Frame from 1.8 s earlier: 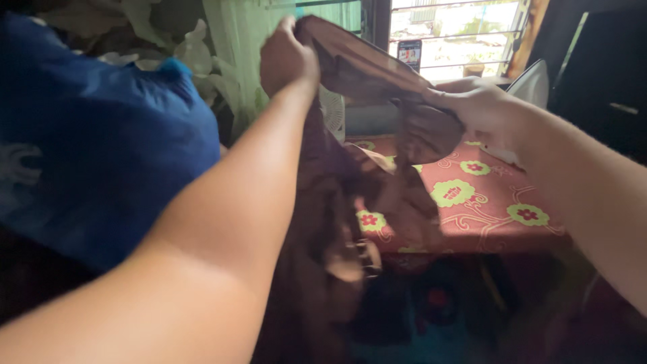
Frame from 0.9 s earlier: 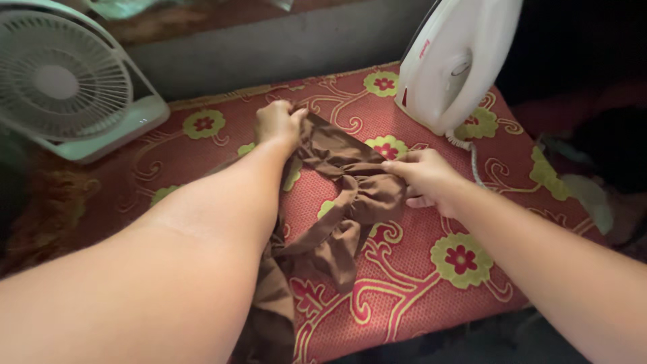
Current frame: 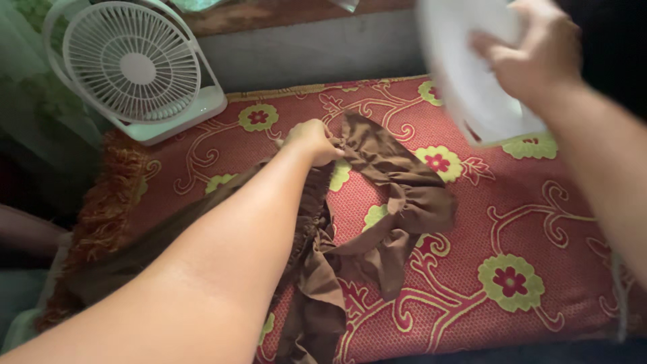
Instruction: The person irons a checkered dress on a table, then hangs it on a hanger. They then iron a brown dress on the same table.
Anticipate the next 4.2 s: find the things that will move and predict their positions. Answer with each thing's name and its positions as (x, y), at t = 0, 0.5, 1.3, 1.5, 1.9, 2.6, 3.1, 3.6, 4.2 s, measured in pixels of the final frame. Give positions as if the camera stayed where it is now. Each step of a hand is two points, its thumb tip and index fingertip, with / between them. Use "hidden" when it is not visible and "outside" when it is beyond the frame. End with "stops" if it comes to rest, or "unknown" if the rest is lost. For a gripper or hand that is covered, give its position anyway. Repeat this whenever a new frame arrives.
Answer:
brown ruffled dress: (318, 243) (322, 248) (333, 250) (326, 249) (313, 247) (325, 247) (325, 248) (253, 218) (264, 219)
white electric iron: (480, 66) (453, 153) (477, 165) (454, 159) (438, 141) (445, 158) (404, 123) (507, 152) (548, 149)
left hand: (344, 156)/(331, 143) (341, 137)/(320, 130) (339, 119)/(334, 109) (342, 105)/(338, 100) (331, 135)/(311, 115) (314, 139)/(309, 130) (313, 135)/(309, 130) (382, 142)/(360, 147) (388, 142)/(380, 151)
right hand: (475, 52)/(496, 34) (403, 133)/(427, 102) (433, 153)/(454, 122) (413, 148)/(433, 111) (396, 133)/(411, 98) (400, 143)/(419, 110) (365, 100)/(400, 84) (467, 121)/(509, 110) (450, 154)/(445, 157)

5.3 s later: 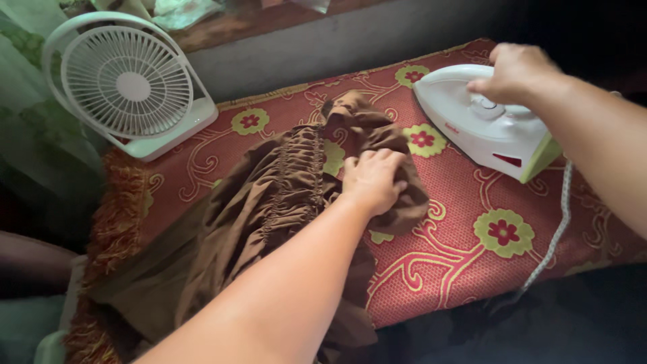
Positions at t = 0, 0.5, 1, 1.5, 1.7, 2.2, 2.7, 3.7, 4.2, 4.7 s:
brown ruffled dress: (268, 217) (256, 228) (249, 228) (252, 194) (332, 231) (304, 228) (322, 224) (326, 230) (246, 217) (257, 211)
white electric iron: (488, 121) (517, 175) (464, 177) (457, 177) (463, 177) (462, 175) (450, 164) (457, 155) (472, 136) (479, 168)
left hand: (399, 187)/(398, 162) (352, 169)/(337, 163) (352, 190)/(340, 185) (348, 135)/(354, 132) (345, 126)/(340, 107) (327, 114)/(322, 108) (292, 96)/(280, 83) (339, 85)/(344, 60) (363, 177)/(361, 150) (376, 149)/(375, 122)
right hand: (465, 88)/(490, 63) (480, 154)/(506, 131) (419, 181)/(438, 149) (405, 188)/(429, 153) (408, 186)/(429, 151) (406, 177)/(436, 144) (393, 160)/(430, 132) (403, 151)/(440, 125) (424, 121)/(461, 96) (432, 179)/(447, 140)

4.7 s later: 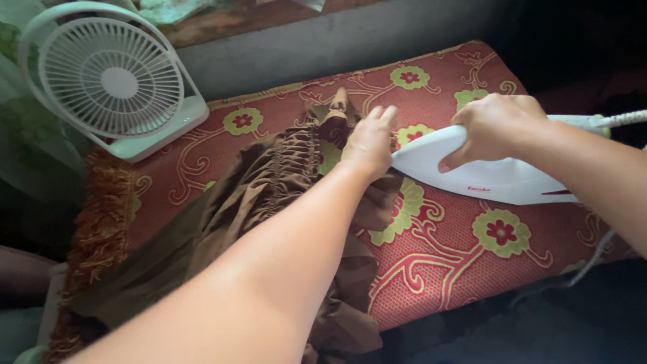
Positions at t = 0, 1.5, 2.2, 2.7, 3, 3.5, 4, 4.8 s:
brown ruffled dress: (258, 207) (331, 215) (248, 205) (243, 210) (249, 217) (246, 211) (254, 215) (333, 216)
white electric iron: (490, 167) (481, 166) (465, 164) (455, 162) (461, 127) (487, 143) (472, 128) (467, 137)
left hand: (383, 145)/(383, 116) (362, 107)/(369, 87) (366, 159)/(341, 121) (358, 167)/(340, 117) (382, 164)/(382, 143) (378, 151)/(370, 129) (363, 144)/(334, 130) (357, 105)/(361, 92)
right hand: (442, 178)/(457, 137) (426, 170)/(452, 137) (413, 164)/(440, 132) (406, 163)/(437, 130) (412, 119)/(452, 92) (436, 136)/(470, 106) (429, 149)/(434, 101) (429, 158)/(432, 117)

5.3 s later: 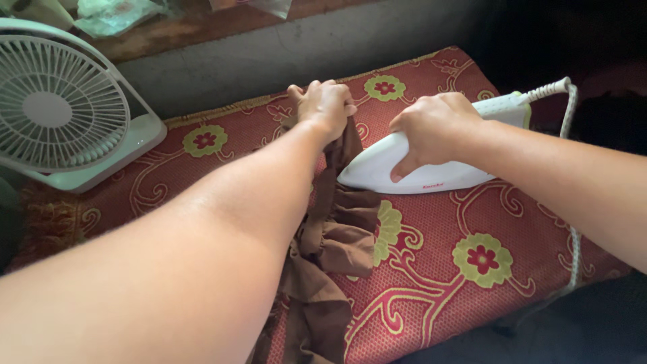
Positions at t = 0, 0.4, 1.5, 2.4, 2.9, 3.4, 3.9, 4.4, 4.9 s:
brown ruffled dress: (308, 248) (311, 242) (219, 225) (216, 227) (209, 234) (210, 236) (299, 260) (316, 261) (299, 272)
white electric iron: (435, 162) (432, 160) (428, 152) (422, 168) (422, 179) (472, 146) (506, 134) stops
left hand: (351, 110)/(348, 112) (353, 108)/(351, 107) (321, 144)/(309, 147) (325, 126)/(321, 135) (328, 129)/(325, 138) (329, 161)/(315, 168) (356, 135)/(360, 129) (337, 88)/(337, 83) (345, 156)/(349, 151)
right hand: (397, 183)/(402, 140) (395, 183)/(400, 140) (377, 160)/(401, 121) (366, 164)/(402, 132) (369, 171)/(407, 140) (420, 130)/(460, 102) (409, 147)/(394, 144) (406, 126)/(392, 129) (370, 44)/(358, 58)

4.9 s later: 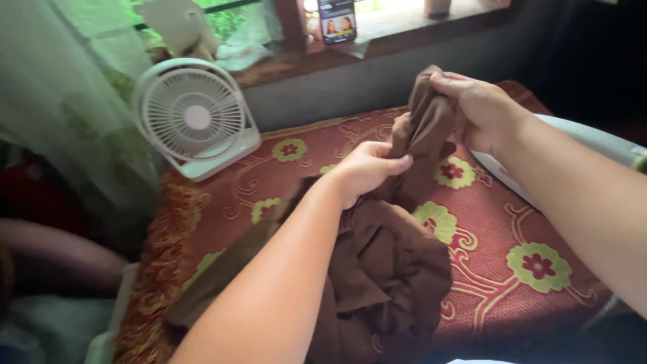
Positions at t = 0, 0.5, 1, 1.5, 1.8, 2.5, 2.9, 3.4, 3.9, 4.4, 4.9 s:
brown ruffled dress: (364, 253) (346, 228) (354, 302) outside outside (421, 286) (417, 283) (425, 282) (405, 286) stops
white electric iron: (561, 147) (561, 147) (561, 147) (561, 147) (561, 147) (561, 147) (561, 147) (568, 203) (531, 208) (519, 205) (578, 241)
left hand: (412, 159)/(414, 158) (332, 51)/(347, 42) (302, 150)/(240, 135) unknown
right hand: (438, 77)/(427, 87) (388, 140)/(369, 134) (412, 136)/(380, 139) outside (239, 277)/(195, 287) (501, 216)/(501, 213) (506, 193)/(546, 170) (522, 178)/(559, 163) (478, 192)/(506, 164) (467, 196)/(492, 167) (514, 230)/(537, 201)

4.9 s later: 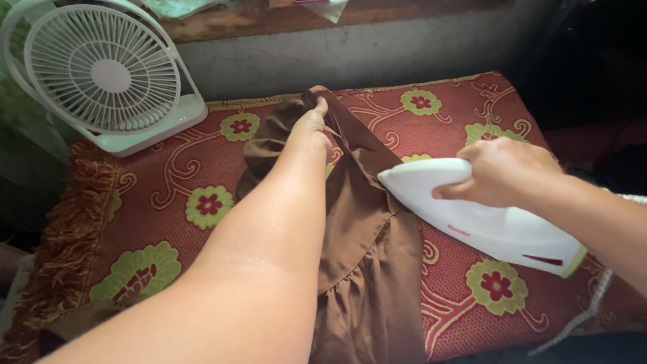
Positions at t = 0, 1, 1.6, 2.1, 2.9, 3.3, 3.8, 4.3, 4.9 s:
brown ruffled dress: (344, 248) (340, 248) (333, 247) (340, 254) (307, 228) (340, 300) (364, 307) (341, 272) (342, 267)
white electric iron: (485, 214) (451, 193) (481, 219) (483, 169) (477, 153) (510, 165) (511, 164) (520, 179) (498, 216)
left hand: (322, 94)/(324, 117) (335, 116)/(331, 123) (333, 124)/(324, 131) (360, 176)/(329, 149) (434, 211)/(410, 176) (449, 235)/(444, 219) (440, 262)/(451, 252) (374, 154)/(379, 143) (376, 137)/(380, 125)
right hand: (433, 201)/(460, 174) (401, 176)/(431, 150) (425, 189)/(459, 161) (442, 143)/(472, 132) (438, 128)/(472, 109) (466, 139)/(508, 118) (465, 141)/(504, 124) (471, 148)/(489, 133) (442, 206)/(455, 171)

